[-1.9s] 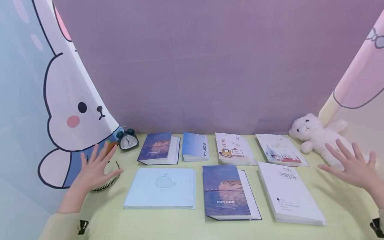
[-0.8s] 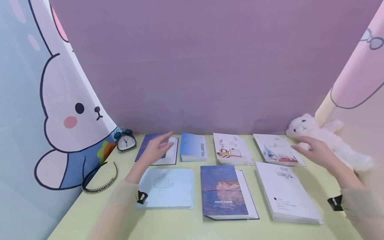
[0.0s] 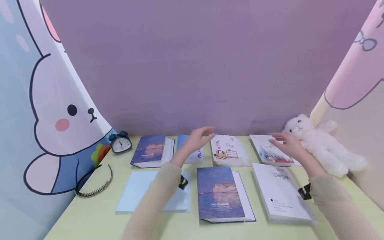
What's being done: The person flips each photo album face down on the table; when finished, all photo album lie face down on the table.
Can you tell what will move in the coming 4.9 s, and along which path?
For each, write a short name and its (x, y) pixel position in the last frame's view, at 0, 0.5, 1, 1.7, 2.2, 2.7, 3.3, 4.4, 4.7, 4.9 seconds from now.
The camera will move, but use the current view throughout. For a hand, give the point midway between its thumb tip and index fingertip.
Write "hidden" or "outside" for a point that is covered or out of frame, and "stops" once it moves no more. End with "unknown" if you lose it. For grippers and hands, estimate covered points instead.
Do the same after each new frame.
white photo album with castle illustration: (273, 150) (273, 150) (273, 150) (273, 150) (272, 149) (272, 148) (269, 145) (268, 141) stops
left hand: (214, 131) (239, 129) (253, 140) (257, 149) (258, 152) (255, 150) (253, 141) (264, 146) stops
right hand: (270, 138) (263, 143) (261, 148) (263, 155) (263, 157) (262, 157) (263, 147) (271, 136) (276, 133) (280, 135)

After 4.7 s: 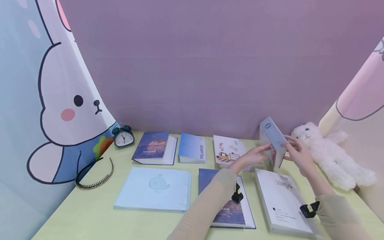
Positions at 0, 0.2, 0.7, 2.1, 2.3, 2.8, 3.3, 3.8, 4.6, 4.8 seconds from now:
white photo album with castle illustration: (274, 144) (273, 145) (273, 148) (272, 157) stops
left hand: (270, 149) (271, 151) (266, 163) (262, 164) (263, 164) (262, 163) (263, 160) (259, 150) (234, 138) (228, 138)
right hand: (283, 139) (286, 141) (292, 148) (295, 168) unknown

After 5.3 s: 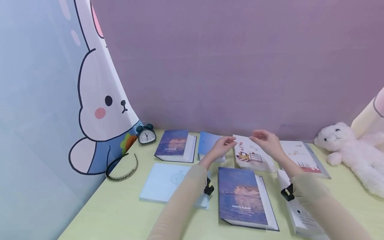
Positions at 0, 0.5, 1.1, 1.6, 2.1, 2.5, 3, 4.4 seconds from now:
white photo album with yellow cartoon and tan spine: (253, 154) (253, 154) (253, 154) (253, 150) (253, 150) (252, 148) (252, 146) (255, 143)
left hand: (236, 141) (233, 145) (232, 147) (234, 152) (233, 149) (235, 144) (239, 138) (248, 140)
right hand: (251, 135) (238, 147) (237, 156) (238, 157) (237, 157) (238, 154) (242, 143) (258, 137)

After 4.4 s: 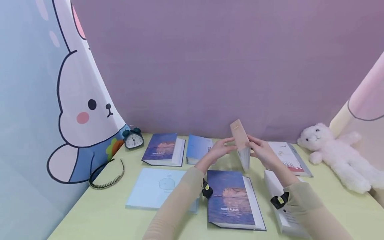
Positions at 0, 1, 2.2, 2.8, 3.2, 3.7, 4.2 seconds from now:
white photo album with yellow cartoon and tan spine: (242, 145) (240, 146) (237, 154) stops
left hand: (236, 142) (239, 149) (227, 154) (225, 154) (221, 144) (206, 137) (191, 139)
right hand: (245, 139) (253, 144) (249, 161) (246, 155) (246, 144) (233, 136) (215, 135)

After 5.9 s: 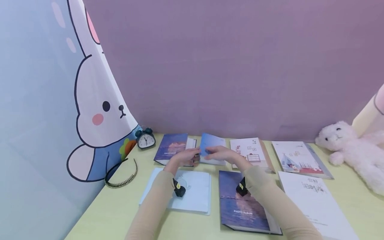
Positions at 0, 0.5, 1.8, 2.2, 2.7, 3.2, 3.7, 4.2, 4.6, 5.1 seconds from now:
left hand: (200, 149) (199, 148) (200, 143) (200, 141) (202, 139) (205, 139) (208, 139) (211, 142) (209, 147) (206, 150)
right hand: (204, 153) (208, 151) (215, 149) (211, 146) (212, 140) (215, 139) (218, 138) (221, 144) (222, 145) (222, 154)

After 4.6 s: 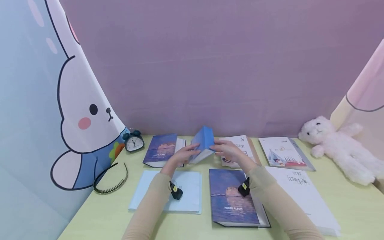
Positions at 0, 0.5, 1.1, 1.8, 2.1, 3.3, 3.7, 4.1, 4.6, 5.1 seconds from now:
left hand: (199, 147) (196, 149) (194, 150) (194, 151) (195, 151) (173, 139) (157, 139) (144, 143) (140, 152) (145, 157)
right hand: (211, 145) (212, 153) (210, 153) (211, 153) (210, 151) (196, 141) (181, 141) (163, 147) (157, 156) (158, 160)

